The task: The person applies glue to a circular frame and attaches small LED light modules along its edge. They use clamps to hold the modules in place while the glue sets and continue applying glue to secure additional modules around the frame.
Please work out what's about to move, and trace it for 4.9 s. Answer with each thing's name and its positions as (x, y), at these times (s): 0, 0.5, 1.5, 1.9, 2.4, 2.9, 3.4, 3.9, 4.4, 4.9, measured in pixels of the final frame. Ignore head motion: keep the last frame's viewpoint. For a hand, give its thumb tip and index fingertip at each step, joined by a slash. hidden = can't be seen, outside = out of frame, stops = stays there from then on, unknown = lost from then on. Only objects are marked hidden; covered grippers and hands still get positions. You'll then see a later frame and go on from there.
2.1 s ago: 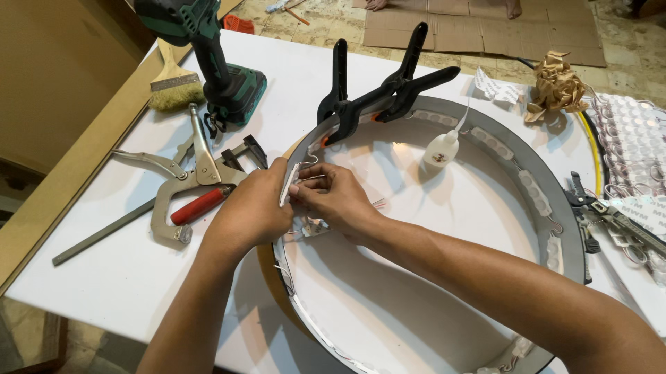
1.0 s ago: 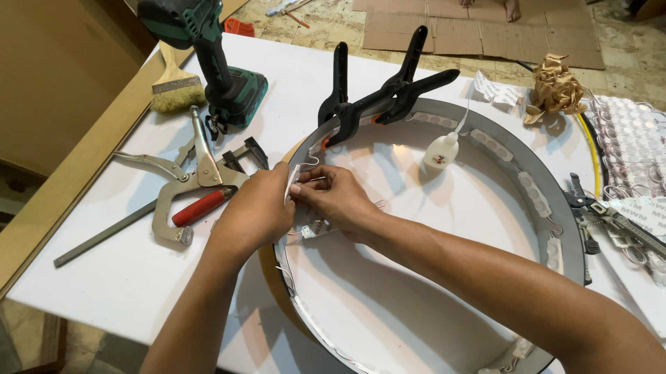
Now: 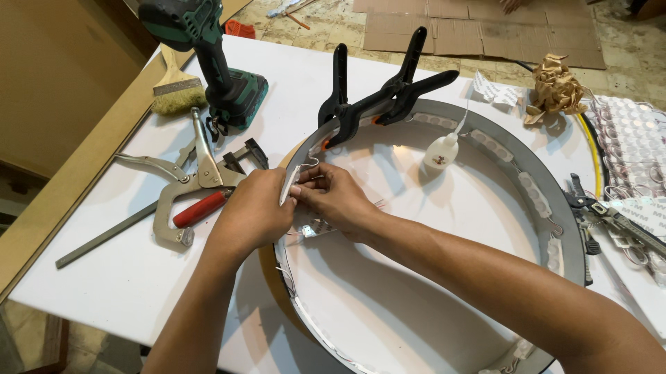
black spring clamp with orange tips: (406, 91) (406, 91) (406, 91) (426, 92) (427, 93) (470, 46) (299, 124) (289, 125) (286, 139) (285, 132)
left hand: (287, 200)/(282, 195) (289, 197)/(287, 197) (301, 187)/(286, 198) (299, 184)/(291, 188) (299, 177)/(293, 184) (294, 178)/(284, 186) (298, 179)/(296, 180) (297, 181)/(293, 173) stops
right hand: (289, 189)/(296, 180) (290, 186)/(299, 180) (530, 2)/outside (441, 60)/(447, 18) (446, 69)/(444, 29) (530, 33)/outside (319, 131)/(276, 84) (307, 127)/(265, 91) (293, 132)/(255, 106) (298, 122)/(250, 89)

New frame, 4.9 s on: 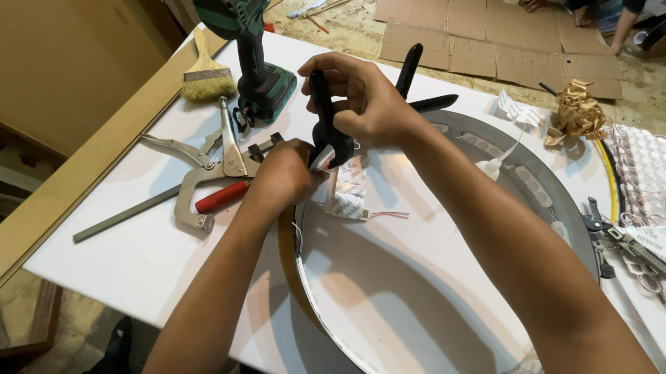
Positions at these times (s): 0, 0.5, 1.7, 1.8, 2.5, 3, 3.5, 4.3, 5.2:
black spring clamp with orange tips: (329, 125) (343, 119) stops
small white glue bottle: (488, 169) (488, 169) (456, 167) (437, 173) (409, 170) (394, 170) (391, 168) (368, 161) (452, 136)
right hand: (344, 116)/(302, 79) (366, 81)/(346, 76) (444, 176)/(450, 156) (432, 184)/(431, 157) (405, 179)/(405, 152) (387, 173)/(383, 151) (385, 173)/(379, 149) (381, 178)/(371, 160) (450, 147)/(458, 113)

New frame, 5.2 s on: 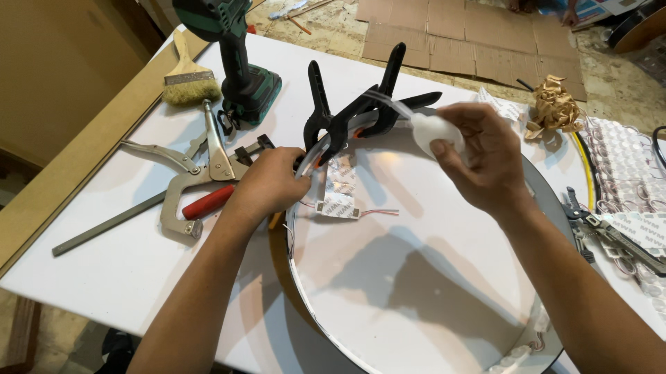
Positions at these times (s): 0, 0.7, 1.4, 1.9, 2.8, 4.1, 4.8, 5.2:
small white glue bottle: (437, 134) (439, 152) stops
white LED module with wires: (338, 210) (338, 210) (337, 211) (333, 210) (349, 208) (344, 210) (333, 222) (336, 220)
white adhesive backing paper: (340, 184) (340, 184) (340, 184) (349, 180) (360, 175) (391, 152) stops
left hand: (307, 180)/(305, 161) (308, 180)/(303, 170) (323, 207)/(322, 186) (316, 211)/(330, 192) (325, 214)/(327, 198) (326, 215)/(336, 193) (315, 193)/(338, 179) (277, 206)/(299, 191)
right hand: (436, 145)/(442, 111) (444, 167)/(442, 137) (357, 223)/(329, 195) (343, 220)/(335, 203) (383, 209)/(380, 204) (357, 222)/(348, 207) (354, 194)/(338, 228) (347, 204)/(341, 232)

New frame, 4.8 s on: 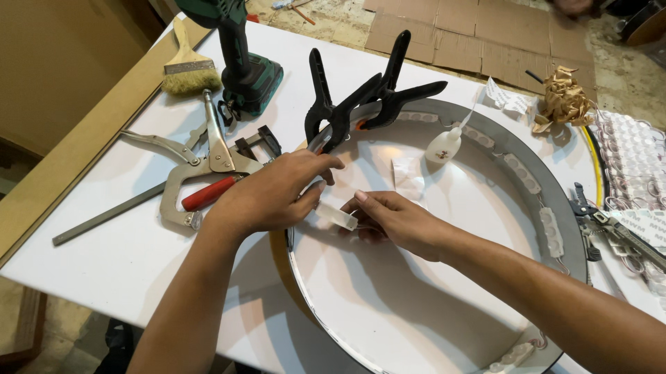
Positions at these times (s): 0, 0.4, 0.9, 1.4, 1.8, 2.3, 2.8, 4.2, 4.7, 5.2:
gray circular frame with white base: (437, 242) (437, 242) (440, 239) (434, 181) (439, 182) (441, 181) (447, 179) (447, 171) (447, 172) (449, 166)
white LED module with wires: (335, 216) (338, 214) (354, 199) (353, 211) (364, 189) (364, 186) (346, 204) (327, 212) stops
left hand: (317, 186)/(341, 171) (278, 198)/(301, 184) (302, 178)/(298, 174) (306, 203)/(304, 182) (334, 196)/(322, 184) (321, 181)/(324, 185) (320, 176)/(331, 178) (321, 182)/(326, 188) (321, 183)/(325, 190) (310, 169)/(320, 162)
right hand: (356, 188)/(340, 222) (350, 197)/(342, 226) (371, 185)/(367, 208) (375, 197)/(363, 213) (378, 176)/(378, 185) (386, 173)/(382, 186) (360, 213)/(360, 214) (333, 223)/(332, 218) stops

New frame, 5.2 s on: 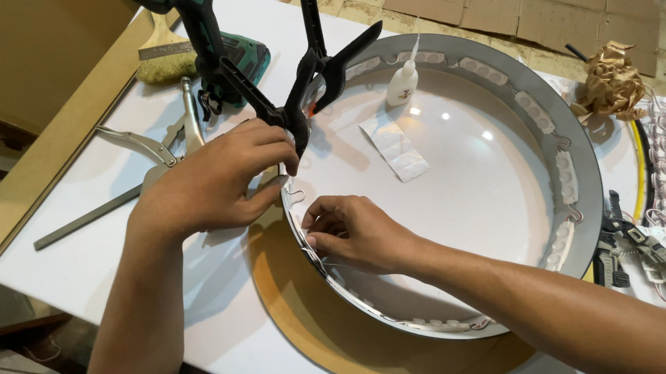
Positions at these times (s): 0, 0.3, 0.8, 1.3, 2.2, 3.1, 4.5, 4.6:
gray circular frame with white base: (441, 188) (439, 188) (444, 204) (434, 214) stops
white LED module with wires: (299, 229) (298, 224) (292, 213) (283, 182) (284, 174) (281, 172) stops
left hand: (278, 185)/(289, 177) (314, 195)/(275, 188) (290, 171)/(281, 160) (293, 129)/(290, 123) (289, 210)/(278, 145) (278, 192)/(269, 178) (273, 191)/(272, 187) (273, 191)/(271, 187)
right hand: (305, 239)/(306, 235) (304, 239)/(308, 238) (296, 231)/(297, 219) (286, 197)/(286, 179) (283, 170)/(286, 169) (284, 166)/(287, 164) (284, 174)/(287, 164) (284, 173)/(287, 163)

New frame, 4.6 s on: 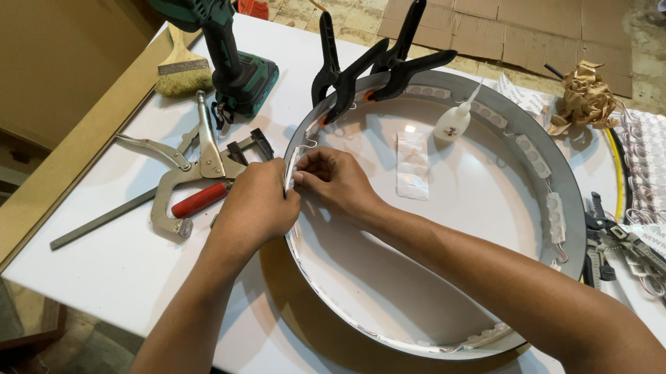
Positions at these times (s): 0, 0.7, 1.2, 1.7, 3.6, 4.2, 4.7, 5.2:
black spring clamp with orange tips: (399, 64) (399, 64) (399, 64) (399, 64) hidden (443, 29) (376, 80) (330, 152)

